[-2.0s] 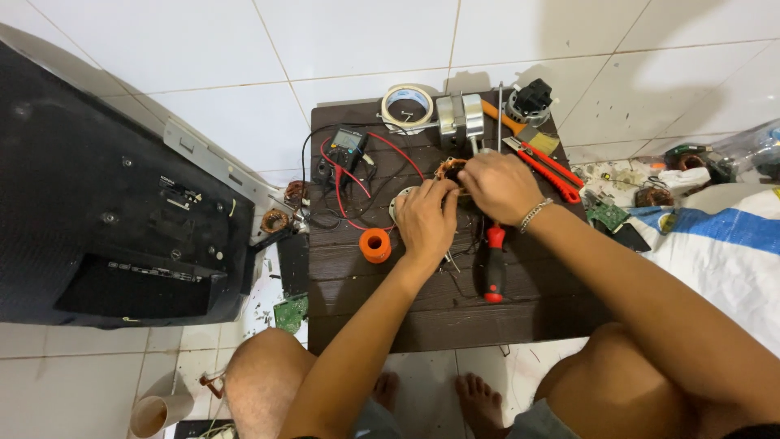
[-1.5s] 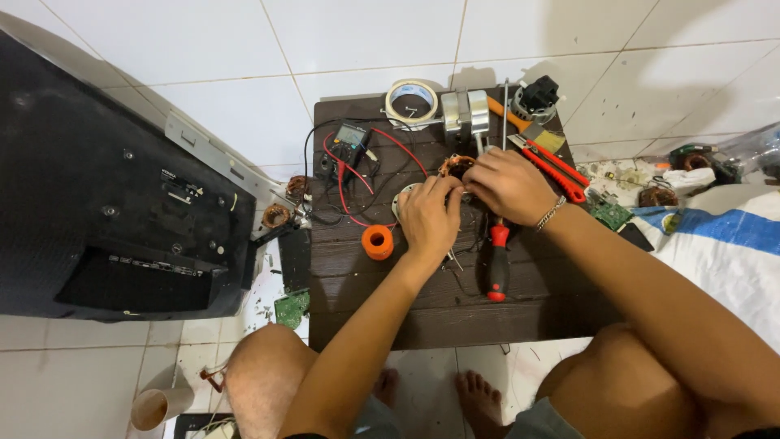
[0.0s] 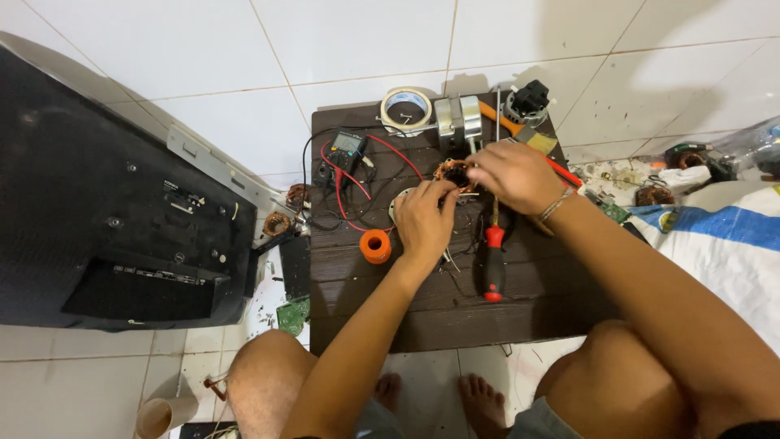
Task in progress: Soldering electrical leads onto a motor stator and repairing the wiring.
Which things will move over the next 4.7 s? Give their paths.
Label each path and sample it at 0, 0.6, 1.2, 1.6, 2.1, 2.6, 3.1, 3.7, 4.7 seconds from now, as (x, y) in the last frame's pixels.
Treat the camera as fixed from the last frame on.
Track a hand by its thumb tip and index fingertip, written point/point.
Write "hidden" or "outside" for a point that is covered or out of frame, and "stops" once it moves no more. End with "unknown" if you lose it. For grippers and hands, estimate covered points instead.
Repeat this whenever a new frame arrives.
copper-wound motor stator with leads: (455, 178) (469, 186) stops
orange solder spool: (375, 246) (375, 246) (363, 252) (366, 230) (410, 231) (455, 232) (429, 227) (437, 235) (437, 234)
orange-handled soldering iron: hidden (636, 312) (601, 296) (665, 290) (742, 138) (524, 196) (574, 182) (564, 188) (563, 188)
left hand: (456, 195)/(453, 191) (434, 199)/(422, 188) (391, 246)/(384, 237) (377, 210)/(380, 213) (429, 219)/(431, 216) (489, 220)/(489, 219) (442, 205)/(437, 212) (453, 209)/(449, 216) (453, 211)/(449, 218)
right hand: (470, 174)/(475, 166) outside/(734, 233) (624, 298)/(605, 303) (676, 295)/(669, 302) (739, 125)/(739, 129) (507, 206)/(504, 197) (584, 173)/(567, 171) (580, 177)/(561, 187) (574, 176)/(556, 186)

